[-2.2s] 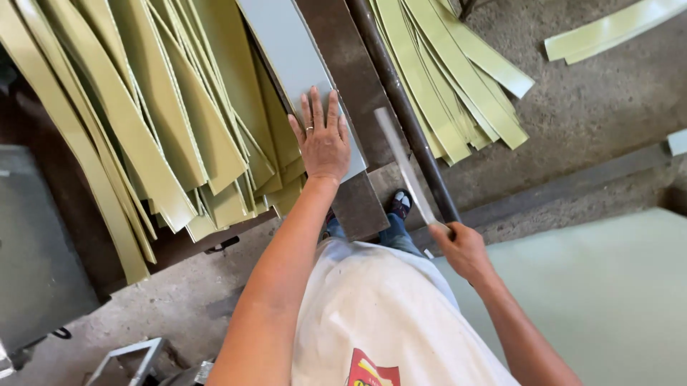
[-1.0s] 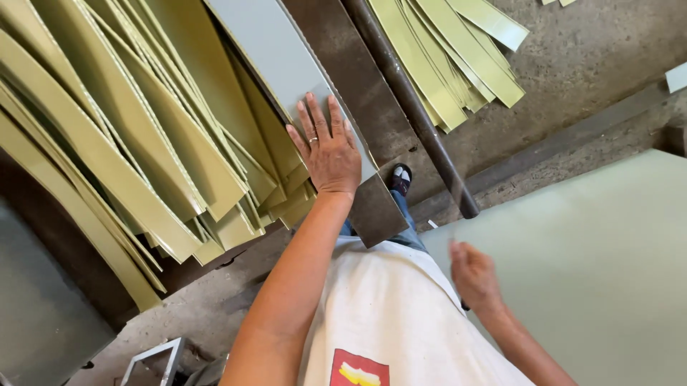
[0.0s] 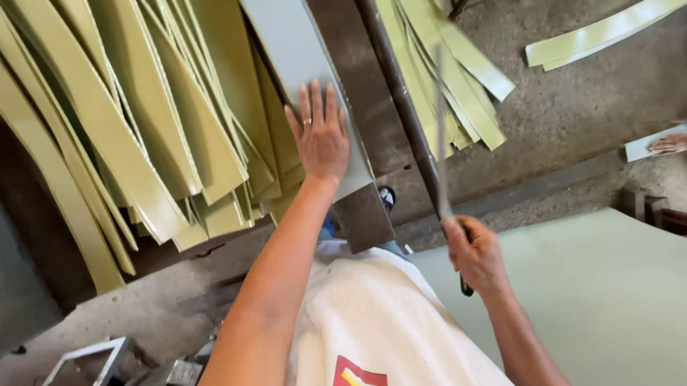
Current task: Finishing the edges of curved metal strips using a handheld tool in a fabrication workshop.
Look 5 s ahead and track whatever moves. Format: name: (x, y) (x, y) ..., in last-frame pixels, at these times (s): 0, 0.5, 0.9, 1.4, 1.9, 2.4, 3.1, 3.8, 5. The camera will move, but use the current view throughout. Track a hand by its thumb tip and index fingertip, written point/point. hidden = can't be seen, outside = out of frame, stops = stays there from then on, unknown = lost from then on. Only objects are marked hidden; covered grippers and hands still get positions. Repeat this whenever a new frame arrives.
curved grey metal strip: (294, 51) (288, 47) (287, 48) (289, 52) (290, 63) (272, 90) (263, 99) (254, 91) (273, 109)
flat metal bar tool with black handle: (442, 166) (480, 129) (403, 181) (421, 150) (386, 127) (411, 227) (411, 277) (433, 293) (401, 267)
left hand: (341, 113)/(330, 87) (334, 113)/(320, 83) (333, 116)/(319, 86) (332, 117)/(320, 88) (341, 135)/(328, 105) (321, 156)/(294, 119) (321, 174)/(313, 138) (318, 178)/(310, 140) (335, 237)/(314, 150)
right hand: (448, 224)/(443, 231) (457, 201)/(441, 220) (409, 205)/(404, 212) (431, 165)/(426, 188) (366, 187)/(395, 192) (382, 287)/(398, 294) (401, 333)/(401, 357) (419, 337)/(412, 359) (403, 299)/(394, 308)

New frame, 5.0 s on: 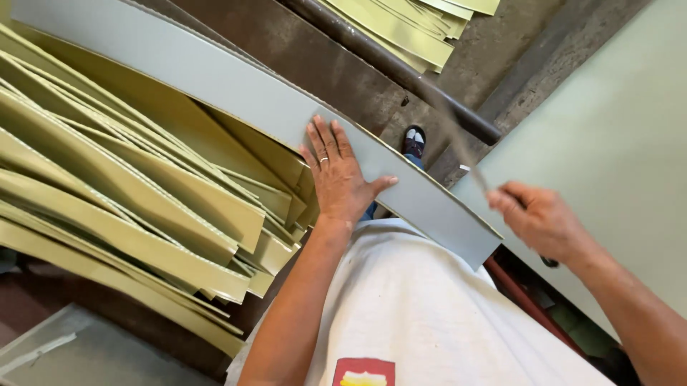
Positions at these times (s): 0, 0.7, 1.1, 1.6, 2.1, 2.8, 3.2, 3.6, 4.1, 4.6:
curved grey metal strip: (277, 112) (289, 112) (348, 163) (343, 163) (323, 147) (335, 147) (355, 148) (352, 132) (356, 134) (360, 138)
flat metal bar tool with black handle: (474, 172) (443, 145) (490, 195) (498, 187) (523, 161) (456, 190) (467, 120) (467, 119) (418, 144) (422, 127)
left hand: (396, 182)/(330, 122) (393, 182)/(328, 122) (392, 189)/(322, 129) (395, 198)/(331, 133) (400, 200)/(328, 139) (407, 197)/(336, 136) (371, 163)/(293, 97) (377, 154)/(296, 92) stops
right hand: (494, 199)/(491, 212) (448, 208)/(484, 204) (486, 252)/(503, 255) (505, 244)/(523, 249) (519, 225)/(515, 246) (465, 212)/(478, 225) (498, 172)/(513, 188) (479, 139)/(491, 164) (442, 157)/(445, 160) (444, 175)/(478, 175)

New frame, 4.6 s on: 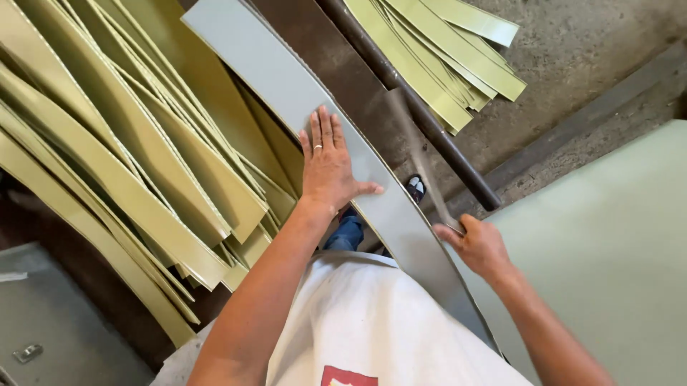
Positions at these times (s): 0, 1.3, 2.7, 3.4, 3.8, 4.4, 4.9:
curved grey metal strip: (370, 174) (391, 241) (378, 222) (381, 219) (378, 213) (377, 213) (385, 223)
flat metal bar tool with black handle: (427, 180) (516, 186) (408, 175) (398, 161) (415, 145) (436, 95) (388, 100)
left hand: (381, 193)/(329, 116) (373, 220)/(324, 148) (357, 186)/(302, 105) (357, 184)/(302, 103) (348, 168)/(291, 85) stops
right hand: (435, 229)/(466, 239) (500, 247)/(496, 277) (435, 218)/(461, 232) (430, 189)/(446, 210) (444, 152)/(451, 179) (450, 111)/(446, 146) (427, 116)/(438, 132)

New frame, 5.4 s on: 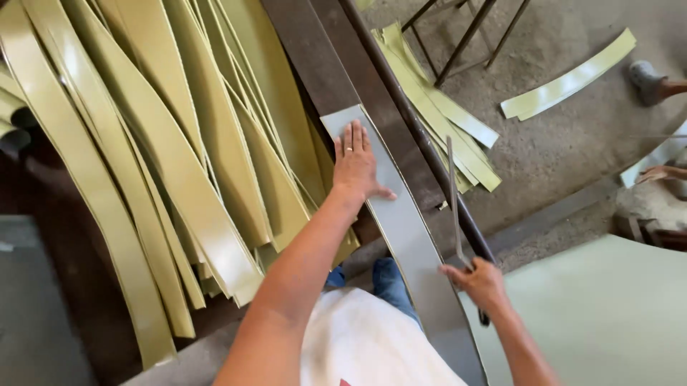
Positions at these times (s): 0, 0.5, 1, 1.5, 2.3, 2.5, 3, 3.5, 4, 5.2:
curved grey metal strip: (416, 259) (433, 203) (398, 165) (307, 102) (320, 114) (323, 110) (321, 110) (321, 111) stops
flat metal bar tool with black handle: (455, 223) (449, 101) (462, 131) (407, 254) (430, 193) (430, 205) (448, 207) (420, 243) (461, 200) (407, 205)
left hand: (393, 201)/(360, 126) (438, 295)/(425, 263) (386, 195)/(391, 182) (358, 208)/(334, 212) (360, 190)/(348, 204) (360, 191)/(348, 203) (355, 181)/(340, 193) (355, 181)/(344, 193) (359, 207)/(348, 216) (361, 196)/(329, 146)
right hand: (444, 270)/(467, 281) (434, 153)/(456, 166) (491, 199)/(506, 204) (431, 308)/(440, 303) (431, 273)/(442, 285) (441, 265)/(450, 283) (440, 286)/(451, 298) (431, 289)/(445, 301) (443, 282)/(458, 293) (416, 261)/(432, 268)

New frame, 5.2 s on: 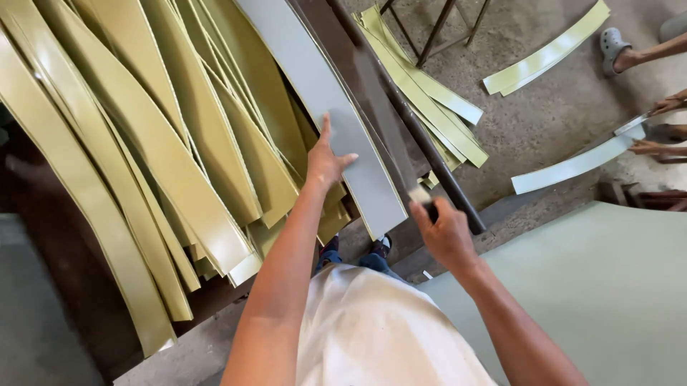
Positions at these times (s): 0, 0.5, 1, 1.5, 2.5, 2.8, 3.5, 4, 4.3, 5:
curved grey metal strip: (311, 80) (324, 103) (325, 105) (362, 143) (369, 170) (368, 170) (371, 185) (374, 192) (372, 190) (386, 215)
flat metal bar tool with black handle: (401, 159) (383, 130) (395, 174) (416, 181) (439, 157) (419, 166) (409, 192) (387, 156) (392, 162) (398, 183)
left hand: (356, 159)/(322, 113) (370, 187)/(338, 140) (370, 189)/(339, 141) (397, 223)/(368, 172) (368, 179)/(333, 126) (367, 180)/(333, 126) (348, 149)/(308, 93) (356, 165)/(319, 106) (353, 161)/(316, 102) (346, 145)/(305, 86)
right hand: (413, 209)/(428, 218) (389, 179)/(408, 190) (402, 205)/(418, 215) (424, 235)/(442, 247) (423, 224)/(440, 237) (428, 232)/(447, 245) (423, 244)/(434, 252) (402, 199)/(420, 213) (408, 208)/(426, 221) (417, 229)/(433, 242)

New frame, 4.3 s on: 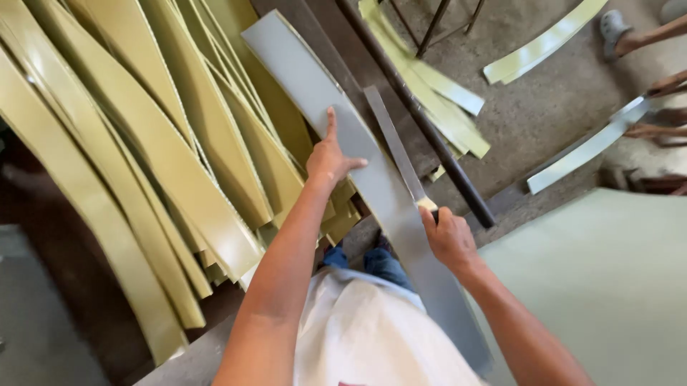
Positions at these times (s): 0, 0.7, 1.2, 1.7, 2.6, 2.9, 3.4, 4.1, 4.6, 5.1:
curved grey metal strip: (384, 195) (399, 220) (397, 211) (396, 204) (398, 211) (397, 212) (398, 202) (400, 212) (400, 215) (405, 218)
flat metal bar tool with black handle: (404, 166) (411, 188) (390, 122) (400, 131) (352, 84) (357, 86) (377, 94) (374, 120) (389, 115) (421, 191)
left hand: (364, 167)/(324, 107) (356, 150)/(312, 91) (355, 148)/(311, 88) (357, 144)/(312, 84) (342, 128)/(298, 68) (343, 131)/(296, 75) (345, 125)/(298, 64) stops
right hand: (422, 213)/(440, 225) (432, 234)/(449, 247) (409, 191)/(426, 202) (413, 188)/(431, 200) (375, 147)/(398, 159) (383, 126)/(403, 138) (393, 155)/(415, 166) (391, 158)/(412, 170) (417, 184)/(437, 197) (438, 245)/(457, 254)

